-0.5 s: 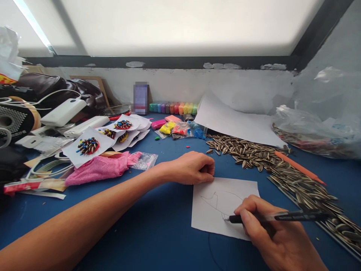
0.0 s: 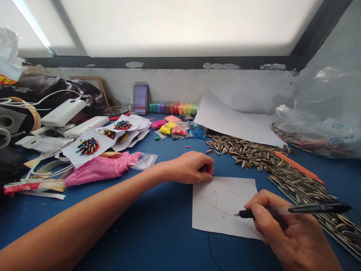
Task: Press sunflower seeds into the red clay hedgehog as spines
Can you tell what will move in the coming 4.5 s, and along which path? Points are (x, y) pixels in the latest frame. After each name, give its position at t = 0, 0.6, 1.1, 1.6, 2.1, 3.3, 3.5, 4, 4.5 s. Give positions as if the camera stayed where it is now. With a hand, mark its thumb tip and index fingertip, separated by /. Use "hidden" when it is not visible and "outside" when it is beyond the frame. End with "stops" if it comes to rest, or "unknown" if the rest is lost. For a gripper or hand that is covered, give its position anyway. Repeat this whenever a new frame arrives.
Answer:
black pen: (290, 210) (286, 209) (283, 208) (280, 208) (283, 205) (274, 206) (283, 211) hidden hidden
right hand: (251, 201)/(252, 223) (251, 202)/(256, 227) (250, 204)/(257, 229) (250, 203)/(257, 228) (250, 200)/(257, 226) (272, 185)/(249, 166) (263, 187)/(248, 172) (269, 187)/(247, 182) (262, 185)/(247, 175)

